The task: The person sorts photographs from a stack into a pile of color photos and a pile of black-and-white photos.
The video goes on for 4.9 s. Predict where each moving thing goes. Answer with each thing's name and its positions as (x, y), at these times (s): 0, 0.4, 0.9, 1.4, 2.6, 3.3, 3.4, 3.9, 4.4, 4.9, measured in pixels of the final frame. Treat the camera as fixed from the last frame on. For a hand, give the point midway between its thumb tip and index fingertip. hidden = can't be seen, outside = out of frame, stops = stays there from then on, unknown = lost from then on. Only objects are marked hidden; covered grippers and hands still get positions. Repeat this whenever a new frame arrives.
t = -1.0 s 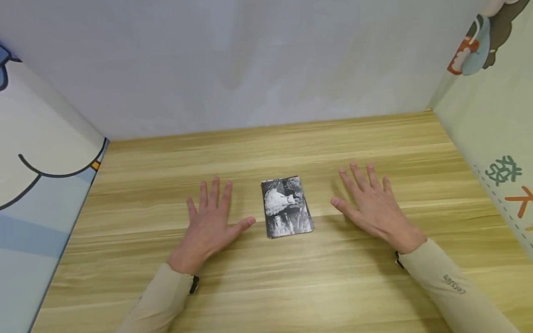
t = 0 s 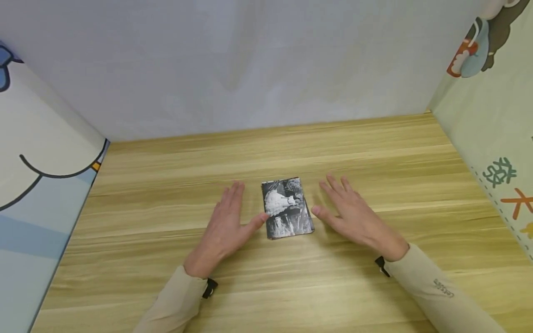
black-and-white photo of a woman in a white dress: (286, 208) (286, 208) (286, 208) (290, 212) (289, 207) (285, 201) (283, 199) (275, 196) (265, 195) (256, 197)
left hand: (252, 196) (259, 203) (262, 205) (266, 206) (266, 206) (258, 206) (255, 205) (248, 207) (241, 206) (232, 206)
right hand: (312, 194) (306, 204) (300, 208) (297, 210) (299, 204) (301, 201) (300, 200) (293, 200) (284, 201) (275, 202)

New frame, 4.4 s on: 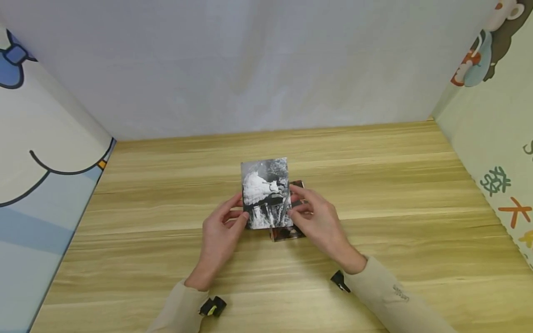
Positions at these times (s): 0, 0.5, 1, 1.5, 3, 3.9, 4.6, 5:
black-and-white photo of a woman in a white dress: (266, 192) (258, 193) (249, 194) (239, 197) (228, 214) stops
left hand: (243, 202) (234, 201) (227, 202) (218, 205) (208, 218) (206, 218) (208, 209) (222, 205)
right hand: (285, 199) (276, 199) (268, 200) (258, 202) (244, 212) (241, 214) (246, 212) (258, 205)

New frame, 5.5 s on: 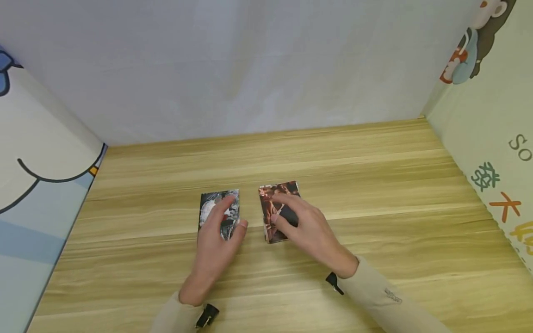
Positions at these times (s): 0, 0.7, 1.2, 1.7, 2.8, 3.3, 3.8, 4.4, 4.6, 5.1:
color photo of a woman in a dark jacket: (283, 211) (283, 211) (283, 211) (283, 211) (284, 209) (283, 207) (283, 205) (277, 194) (278, 193) (281, 191)
left hand: (238, 206) (262, 209) (266, 209) (267, 210) (269, 209) (267, 209) (262, 209) (254, 198) stops
right hand: (269, 204) (289, 202) (295, 202) (296, 203) (296, 205) (297, 203) (298, 201) (296, 193) stops

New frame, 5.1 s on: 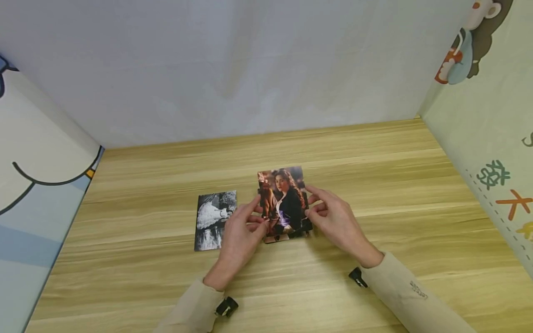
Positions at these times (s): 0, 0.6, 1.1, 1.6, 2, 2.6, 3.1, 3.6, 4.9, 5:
color photo of a woman in a dark jacket: (283, 199) (294, 196) (303, 195) (312, 193) (322, 191) (337, 190) (341, 193) (340, 196) (341, 201) (340, 201)
left hand: (260, 207) (268, 204) (276, 202) (285, 200) (294, 198) (309, 195) (312, 196) (316, 201) stops
right hand: (301, 198) (311, 195) (319, 195) (328, 192) (337, 191) (351, 191) (353, 191) (351, 194) (350, 198) (350, 198)

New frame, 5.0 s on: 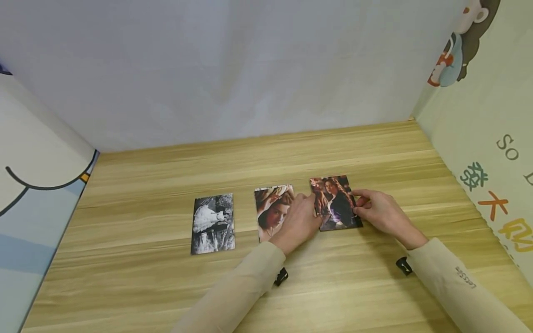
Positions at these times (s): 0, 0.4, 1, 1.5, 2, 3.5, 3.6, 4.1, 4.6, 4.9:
left hand: (312, 204) (316, 202) (314, 201) (297, 203) (280, 206) (260, 212) stops
right hand: (345, 199) (348, 198) (349, 191) (342, 192) (330, 195) (293, 208) (292, 209) (289, 211) stops

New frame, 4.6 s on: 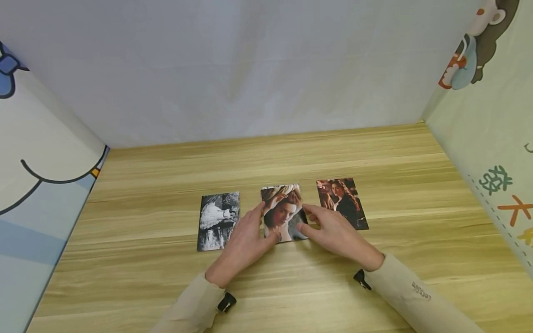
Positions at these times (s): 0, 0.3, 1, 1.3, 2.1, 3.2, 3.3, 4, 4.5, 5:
color close-up photo of a woman with a necklace: (285, 213) (284, 211) (281, 209) (281, 207) (282, 203) (293, 197) (295, 196) (309, 193) (321, 192) (332, 193)
left hand: (268, 214) (267, 214) (262, 213) (260, 211) (260, 210) (269, 203) (271, 203) (284, 200) (295, 199) (304, 199)
right hand: (296, 212) (296, 212) (298, 210) (298, 209) (300, 205) (311, 201) (312, 201) (326, 197) (337, 196) (344, 195)

